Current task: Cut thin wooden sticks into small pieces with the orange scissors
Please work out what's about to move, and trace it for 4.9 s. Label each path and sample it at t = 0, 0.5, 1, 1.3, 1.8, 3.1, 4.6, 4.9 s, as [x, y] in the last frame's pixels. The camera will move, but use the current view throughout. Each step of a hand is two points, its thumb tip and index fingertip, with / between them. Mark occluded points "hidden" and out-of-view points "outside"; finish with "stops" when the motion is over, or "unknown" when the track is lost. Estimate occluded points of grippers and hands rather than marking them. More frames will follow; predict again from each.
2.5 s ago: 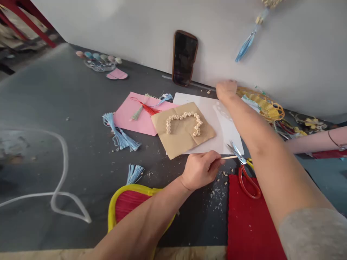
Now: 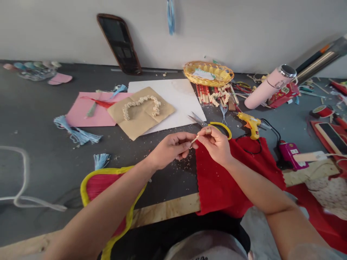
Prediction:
thin wooden stick: [193, 141] [191, 142] [191, 142] [188, 139] [191, 142] [191, 142] [166, 136] [167, 137]
scissors with orange and yellow handles: [207, 126] [207, 126] [207, 126] [207, 126] [207, 126] [207, 126] [207, 124] [220, 111]
left hand: [194, 144]/[199, 140] [195, 141]/[193, 145] [196, 142]/[194, 147] [193, 137]/[190, 143] [195, 142]/[193, 147] [193, 143]/[191, 148] [176, 123]/[175, 128] [176, 123]/[176, 129]
right hand: [199, 136]/[199, 137] [197, 140]/[196, 141] [198, 141]/[194, 139] [199, 140]/[191, 132] [196, 142]/[191, 140] [197, 140]/[193, 140] [211, 132]/[210, 122] [215, 123]/[221, 106]

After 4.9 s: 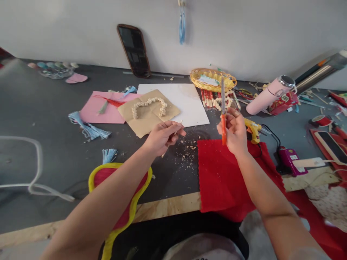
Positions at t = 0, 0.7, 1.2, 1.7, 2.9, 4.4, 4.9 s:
thin wooden stick: [172, 136] [183, 131] [185, 131] [186, 131] [187, 135] [189, 131] [189, 132]
scissors with orange and yellow handles: [223, 114] [198, 137] [198, 138] [199, 138] [200, 139] [204, 135] [205, 135]
left hand: [182, 123]/[182, 128] [188, 128]/[188, 131] [189, 131]/[190, 134] [189, 131]/[189, 138] [192, 136]/[188, 141] [190, 132]/[185, 138] [191, 135]/[186, 140]
right hand: [218, 125]/[224, 110] [193, 156]/[196, 127] [193, 157]/[195, 128] [194, 153]/[194, 129] [192, 156]/[199, 136] [197, 147]/[206, 140] [196, 147]/[205, 134]

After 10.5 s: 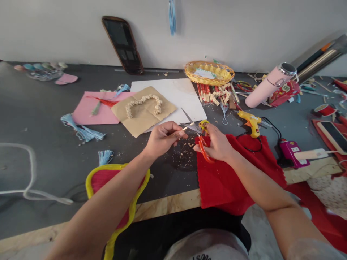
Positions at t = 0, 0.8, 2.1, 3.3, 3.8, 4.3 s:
right hand: [193, 146]/[200, 132] [193, 147]/[201, 133] [193, 145]/[203, 135] [196, 146]/[206, 140] [199, 147]/[206, 142] [193, 148]/[200, 132]

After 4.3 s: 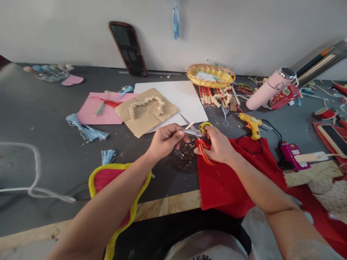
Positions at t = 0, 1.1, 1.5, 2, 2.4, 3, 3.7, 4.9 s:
right hand: [194, 149]/[202, 133] [195, 147]/[201, 134] [195, 146]/[202, 133] [195, 146]/[201, 132] [195, 146]/[201, 132] [196, 146]/[206, 140] stops

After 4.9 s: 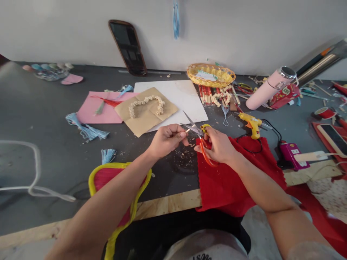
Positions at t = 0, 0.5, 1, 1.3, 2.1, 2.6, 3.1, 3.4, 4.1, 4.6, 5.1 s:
thin wooden stick: [187, 131] [187, 130] [186, 132] [188, 130] [187, 133] [188, 130] [177, 128] [177, 122] stops
scissors with orange and yellow handles: [201, 136] [202, 135] [201, 135] [201, 135] [202, 135] [202, 135] [200, 136] [204, 127] [213, 125] stops
left hand: [191, 133]/[186, 137] [189, 133]/[187, 137] [190, 134]/[187, 140] [189, 133]/[187, 140] [190, 134]/[187, 139] [189, 133]/[187, 140] [184, 129]/[183, 133] [178, 125]/[178, 129] stops
right hand: [196, 146]/[205, 140] [196, 146]/[205, 138] [194, 147]/[204, 138] [197, 147]/[206, 141] [196, 147]/[204, 135] [197, 148]/[207, 142] [196, 148]/[205, 140] [202, 138]/[209, 127] [213, 131]/[225, 131] [204, 99]/[201, 100] [200, 107]/[200, 109]

